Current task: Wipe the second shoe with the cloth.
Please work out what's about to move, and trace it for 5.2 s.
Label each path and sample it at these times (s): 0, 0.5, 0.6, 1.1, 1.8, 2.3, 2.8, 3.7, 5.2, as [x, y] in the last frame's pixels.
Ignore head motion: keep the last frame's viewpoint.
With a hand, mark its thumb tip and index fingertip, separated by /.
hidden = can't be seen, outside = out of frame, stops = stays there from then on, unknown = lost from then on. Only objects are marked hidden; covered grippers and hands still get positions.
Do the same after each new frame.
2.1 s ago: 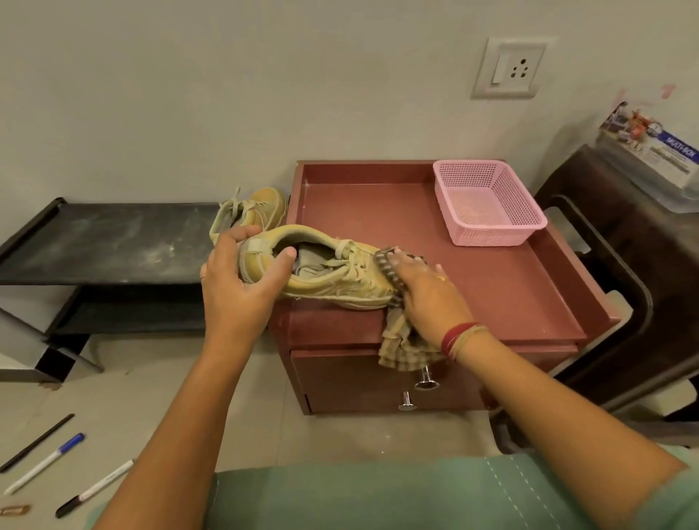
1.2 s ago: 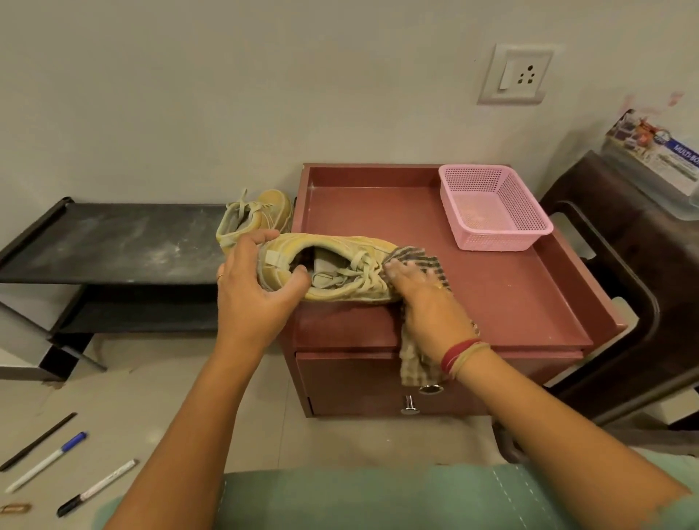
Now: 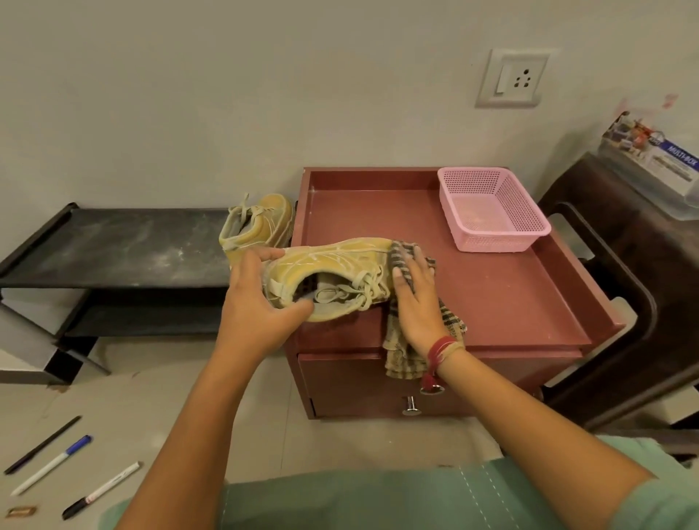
yellow lace-up sneaker: [336, 276] [333, 276] [337, 275] [342, 275] [340, 275] [336, 275] [339, 276] [339, 270] [352, 255]
striped checked cloth: [412, 310] [405, 302] [410, 302] [419, 294] [414, 301] [416, 295] [412, 297] [433, 256] [377, 273]
left hand: [310, 300]/[287, 252] [312, 301]/[289, 251] [314, 300]/[290, 251] [316, 298]/[291, 250] [317, 298]/[292, 249] [316, 300]/[293, 249] [319, 302]/[294, 251] [323, 284]/[282, 240] [368, 277]/[319, 227]
right hand: [395, 266]/[399, 241] [380, 274]/[380, 243] [408, 260]/[417, 232] [426, 246]/[436, 229] [413, 254]/[422, 236] [379, 269]/[379, 237] [401, 250]/[405, 229] [440, 210]/[429, 199] [364, 271]/[347, 249]

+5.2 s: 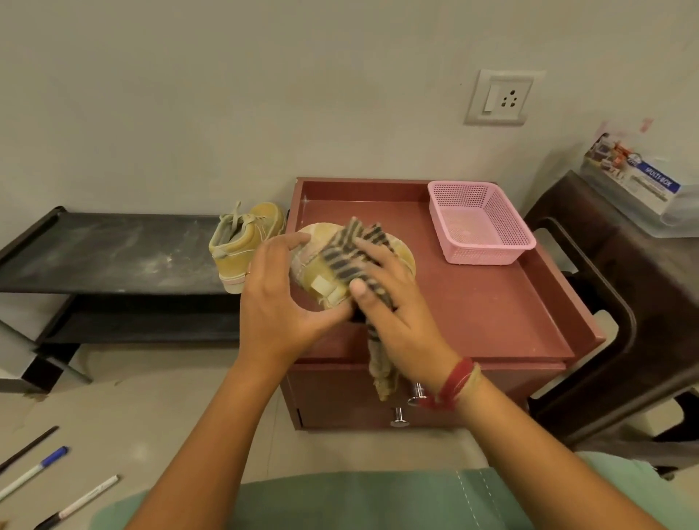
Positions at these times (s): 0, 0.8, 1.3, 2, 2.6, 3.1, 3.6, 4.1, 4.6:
yellow lace-up sneaker: [341, 266] [336, 270] [335, 268] [339, 267] [342, 271] [336, 276] [326, 279] stops
striped checked cloth: [365, 284] [377, 289] [365, 290] [366, 289] [378, 294] [365, 289] [369, 307] [361, 304] [373, 307]
left hand: [356, 288]/[309, 238] [348, 283]/[299, 236] [350, 285]/[301, 237] [355, 287]/[308, 241] [353, 296]/[305, 243] [342, 295]/[298, 244] [328, 290]/[285, 246] [318, 287]/[278, 248] [323, 289]/[283, 248]
right hand: [351, 282]/[336, 260] [364, 260]/[350, 244] [353, 281]/[336, 263] [351, 272]/[336, 260] [368, 258]/[358, 239] [352, 264]/[342, 248] [357, 277]/[361, 249] [330, 297]/[322, 266] [348, 280]/[345, 255]

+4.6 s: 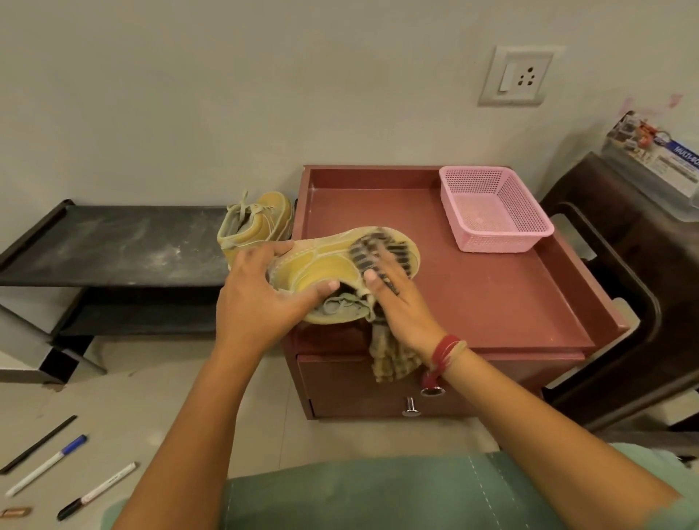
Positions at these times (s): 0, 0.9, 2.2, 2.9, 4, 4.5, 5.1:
striped checked cloth: [387, 297] [403, 298] [374, 284] [399, 297] [395, 299] [418, 313] [429, 306]
left hand: [336, 279]/[293, 238] [338, 285]/[297, 242] [344, 291]/[306, 243] [328, 266]/[299, 234] [322, 257]/[299, 242] [321, 250]/[295, 242] [319, 250]/[299, 242]
right hand: [361, 270]/[358, 244] [388, 258]/[386, 234] [347, 257]/[340, 249] [385, 262]/[383, 234] [391, 266]/[390, 237] [392, 288]/[387, 265] [428, 289]/[416, 248]

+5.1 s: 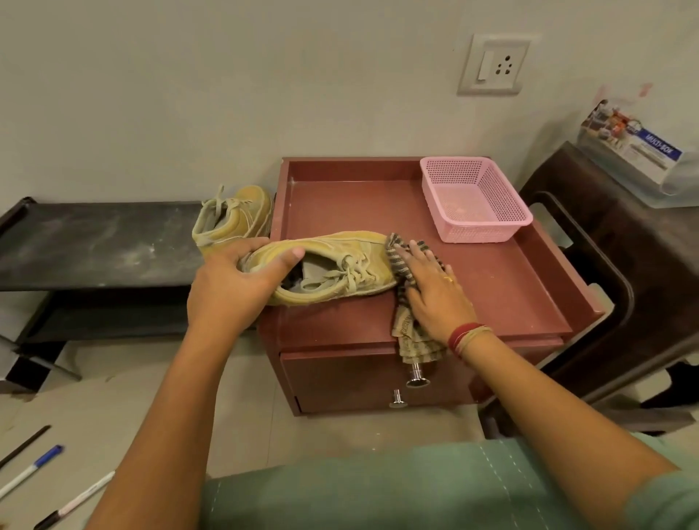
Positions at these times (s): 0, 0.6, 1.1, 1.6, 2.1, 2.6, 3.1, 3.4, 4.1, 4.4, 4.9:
yellow lace-up sneaker: [322, 267] [326, 269] [328, 273] [329, 283] [362, 255] [373, 267] [359, 259] [351, 268] [351, 264] [333, 268] [328, 284]
striped checked cloth: [413, 298] [425, 307] [413, 310] [434, 282] [401, 254] [406, 246] [400, 257] [375, 247] [401, 259] [410, 270] [356, 280]
left hand: [297, 244]/[277, 237] [301, 256]/[274, 235] [300, 266]/[277, 239] [314, 311]/[281, 246] [393, 285]/[337, 180] [418, 280]/[364, 189] [402, 283]/[334, 190] [392, 284]/[326, 200] [387, 295]/[321, 205] [346, 296]/[299, 197] [341, 313]/[297, 230]
right hand: [411, 281]/[398, 240] [419, 272]/[405, 244] [413, 279]/[416, 253] [445, 244]/[434, 231] [384, 229]/[363, 190] [376, 256]/[350, 221] [372, 237]/[353, 217] [359, 253]/[335, 230] [371, 223]/[357, 193] [392, 217]/[381, 201] [319, 271]/[308, 239]

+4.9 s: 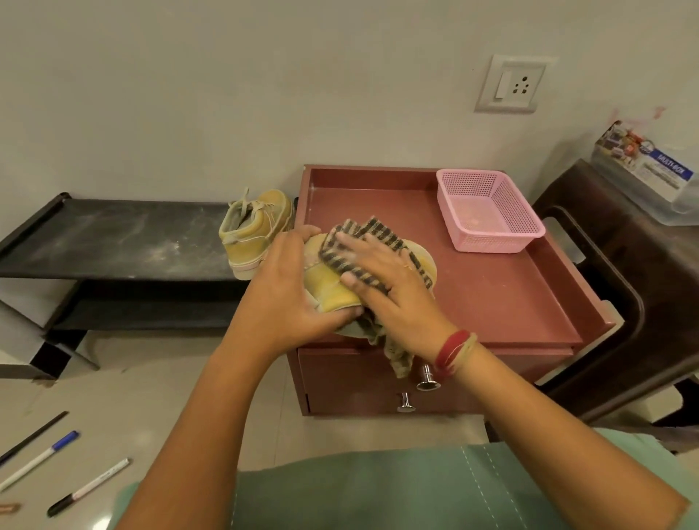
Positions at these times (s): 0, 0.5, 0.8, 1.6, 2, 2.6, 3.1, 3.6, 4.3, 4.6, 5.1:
striped checked cloth: [378, 279] [388, 279] [392, 281] [386, 284] [399, 287] [418, 298] [411, 290] [417, 296] [417, 300] [421, 297] [437, 307]
left hand: [363, 308]/[324, 230] [370, 311]/[327, 233] [373, 313]/[328, 234] [373, 327]/[331, 243] [371, 315]/[326, 239] [365, 322]/[325, 243] [371, 322]/[339, 248] [368, 318]/[340, 245] stops
right hand: [345, 268]/[334, 239] [352, 267]/[343, 243] [361, 272]/[349, 248] [347, 278]/[336, 253] [369, 267]/[359, 242] [403, 240]/[398, 233] [377, 266]/[371, 237] [392, 262]/[393, 235] [393, 258]/[397, 235] [391, 263]/[390, 236] [436, 251]/[427, 249]

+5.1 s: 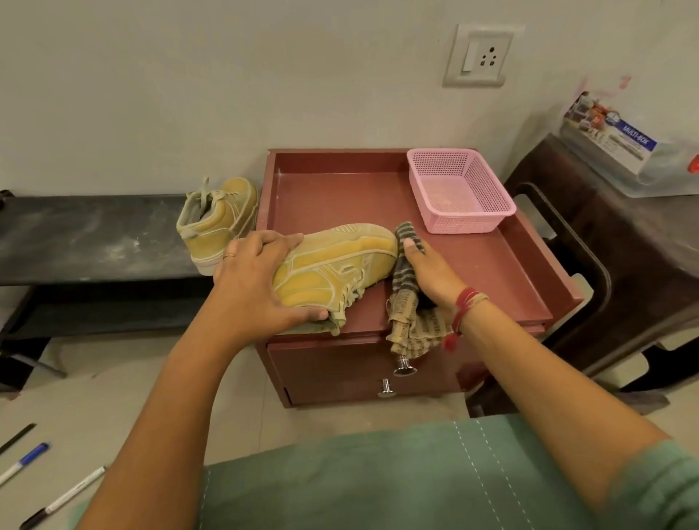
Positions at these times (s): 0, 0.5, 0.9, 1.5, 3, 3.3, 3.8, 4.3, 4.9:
yellow lace-up sneaker: [328, 271] [326, 270] [309, 281] [305, 278] [314, 271] [314, 270] [310, 275] [310, 269] [308, 258]
striped checked cloth: [410, 293] [400, 290] [360, 239] [381, 267] [392, 282] [399, 283] [321, 259] [384, 263] [393, 286]
left hand: [330, 311]/[302, 235] [330, 312]/[301, 234] [313, 331]/[248, 211] [296, 316]/[240, 200] [291, 310]/[272, 231] [291, 309]/[271, 229] [288, 305]/[244, 199] [295, 296]/[269, 239] [282, 285]/[267, 225]
right hand: [406, 235]/[397, 233] [376, 253]/[377, 224] [338, 214]/[336, 183] [351, 250]/[354, 225] [382, 235]/[390, 212] [395, 231]/[386, 230] [268, 261]/[267, 232] [361, 229]/[365, 200] [381, 230]/[388, 219]

